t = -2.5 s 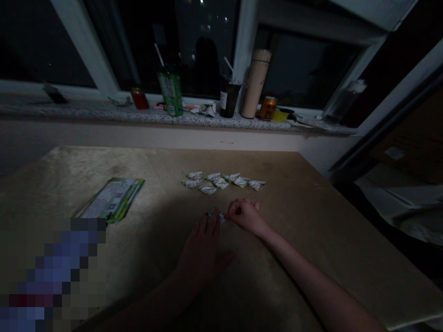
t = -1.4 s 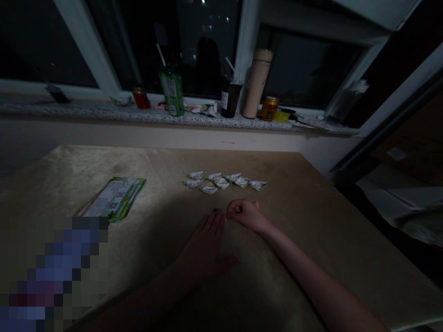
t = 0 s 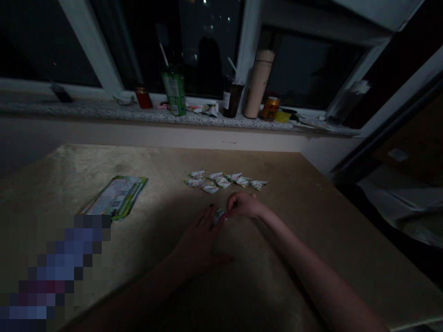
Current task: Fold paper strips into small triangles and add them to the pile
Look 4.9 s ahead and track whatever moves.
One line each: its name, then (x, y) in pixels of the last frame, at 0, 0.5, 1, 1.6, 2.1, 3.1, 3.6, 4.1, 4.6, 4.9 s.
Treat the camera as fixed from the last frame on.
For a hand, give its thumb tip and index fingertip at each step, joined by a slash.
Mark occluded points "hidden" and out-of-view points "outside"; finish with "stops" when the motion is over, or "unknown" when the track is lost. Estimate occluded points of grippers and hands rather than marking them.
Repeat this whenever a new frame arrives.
left hand: (232, 261)/(226, 216) (229, 260)/(221, 214) (231, 262)/(223, 219) (228, 260)/(216, 217) (222, 258)/(209, 216) (227, 260)/(217, 218) (224, 248)/(218, 218) (220, 224)/(219, 215) (219, 223)/(221, 213) (221, 226)/(219, 210)
right hand: (226, 217)/(229, 213) (223, 214)/(226, 214) (222, 215)/(225, 214) (218, 214)/(222, 215) (217, 215)/(221, 215) (219, 215)/(222, 207) (226, 219)/(221, 213) (231, 216)/(222, 212) (233, 215)/(227, 213) (234, 213)/(230, 211)

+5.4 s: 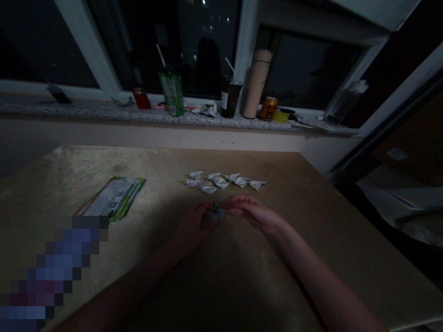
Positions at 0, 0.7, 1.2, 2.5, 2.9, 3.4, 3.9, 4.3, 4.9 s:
left hand: (217, 221)/(215, 205) (218, 223)/(219, 211) (215, 222)/(216, 215) (207, 226)/(219, 226) (204, 228)/(217, 230) (210, 224)/(217, 217) (212, 218)/(211, 215) (211, 216)/(210, 216) (211, 214)/(209, 215)
right hand: (231, 204)/(230, 205) (228, 207)/(225, 208) (223, 217)/(223, 213) (227, 217)/(223, 217) (221, 232)/(218, 221) (218, 223)/(220, 225) (218, 218)/(220, 221) (224, 216)/(227, 219) (218, 211)/(220, 214)

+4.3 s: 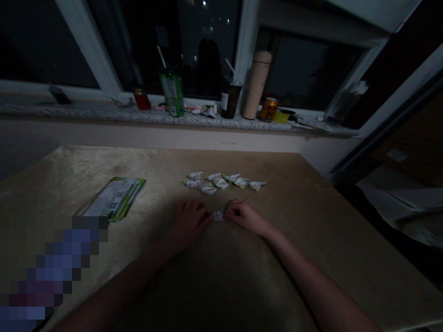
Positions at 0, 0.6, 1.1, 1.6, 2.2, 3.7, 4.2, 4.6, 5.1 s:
left hand: (211, 217)/(210, 217) (211, 215)/(209, 216) (212, 216)/(208, 216) (223, 239)/(223, 224) (232, 258)/(222, 226) (233, 254)/(219, 221) (234, 257)/(221, 221) (233, 259)/(225, 219) (233, 259)/(226, 220)

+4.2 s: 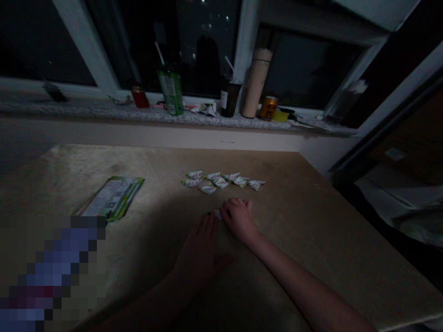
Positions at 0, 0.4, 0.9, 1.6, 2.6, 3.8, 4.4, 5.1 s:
right hand: (222, 209)/(225, 214) (226, 217)/(230, 219) (226, 215)/(231, 216) (228, 217)/(231, 214) (230, 217)/(227, 218) (228, 216)/(227, 217) (225, 233)/(219, 218) (222, 236)/(216, 219)

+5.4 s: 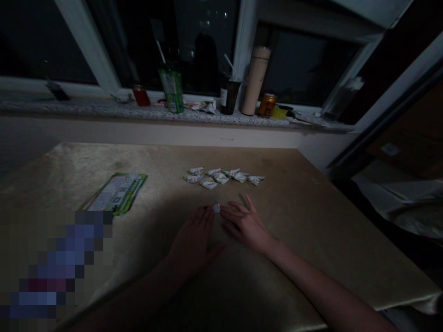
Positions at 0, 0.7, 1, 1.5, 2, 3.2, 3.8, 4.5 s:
left hand: (225, 244)/(215, 214) (223, 246)/(216, 215) (223, 247)/(215, 215) (222, 245)/(209, 215) (221, 247)/(208, 217) (219, 219)/(220, 207) stops
right hand: (224, 225)/(218, 213) (222, 226)/(217, 213) (223, 225)/(217, 214) (223, 224)/(217, 214) (224, 224)/(217, 214) (229, 219)/(219, 212) (226, 217)/(226, 216) (226, 213)/(224, 212)

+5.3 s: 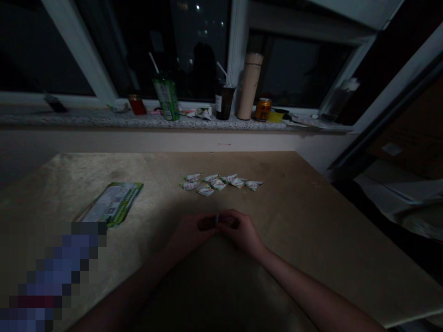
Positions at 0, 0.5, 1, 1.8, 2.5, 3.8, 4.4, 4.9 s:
small white and green folded paper: (217, 219) (216, 220) (215, 224) (213, 228) (213, 229) stops
left hand: (218, 230)/(219, 220) (217, 230)/(218, 222) (214, 227)/(219, 219) (208, 229)/(217, 222) (205, 234)/(216, 227) (217, 264)/(214, 239) (218, 272)/(217, 240) (212, 283)/(214, 239)
right hand: (218, 226)/(217, 219) (216, 225)/(214, 221) (220, 226)/(213, 221) (220, 227)/(210, 223) (220, 235)/(211, 230) (221, 236)/(211, 231) (217, 241)/(208, 230) (218, 246)/(208, 232)

